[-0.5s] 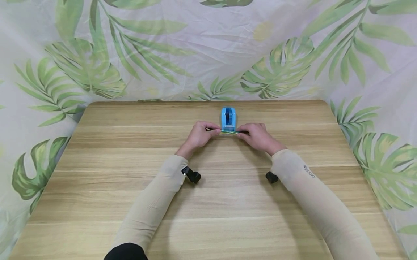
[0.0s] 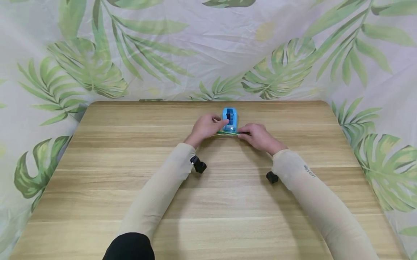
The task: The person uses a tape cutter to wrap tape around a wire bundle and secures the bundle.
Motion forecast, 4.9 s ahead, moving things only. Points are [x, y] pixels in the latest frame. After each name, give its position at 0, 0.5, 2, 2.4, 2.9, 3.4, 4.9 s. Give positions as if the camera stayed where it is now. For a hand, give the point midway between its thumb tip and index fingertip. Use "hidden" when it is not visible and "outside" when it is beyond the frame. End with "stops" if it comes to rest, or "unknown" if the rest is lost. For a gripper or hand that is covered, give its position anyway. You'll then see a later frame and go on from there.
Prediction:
green and yellow wire bundle: [229, 133] [229, 132] [228, 137] [228, 138] [229, 140] [226, 142] [227, 144]
left hand: [217, 122] [220, 120] [220, 120] [219, 119] [213, 123] [208, 141] [210, 142]
right hand: [229, 134] [229, 135] [224, 138] [225, 138] [226, 140] [224, 144] [225, 145]

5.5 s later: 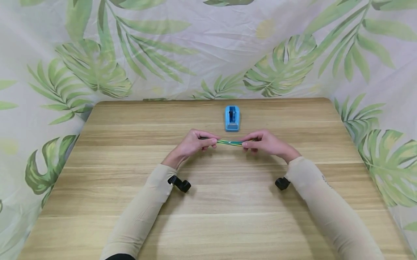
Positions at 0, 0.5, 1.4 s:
right hand: [234, 143] [242, 138] [239, 138]

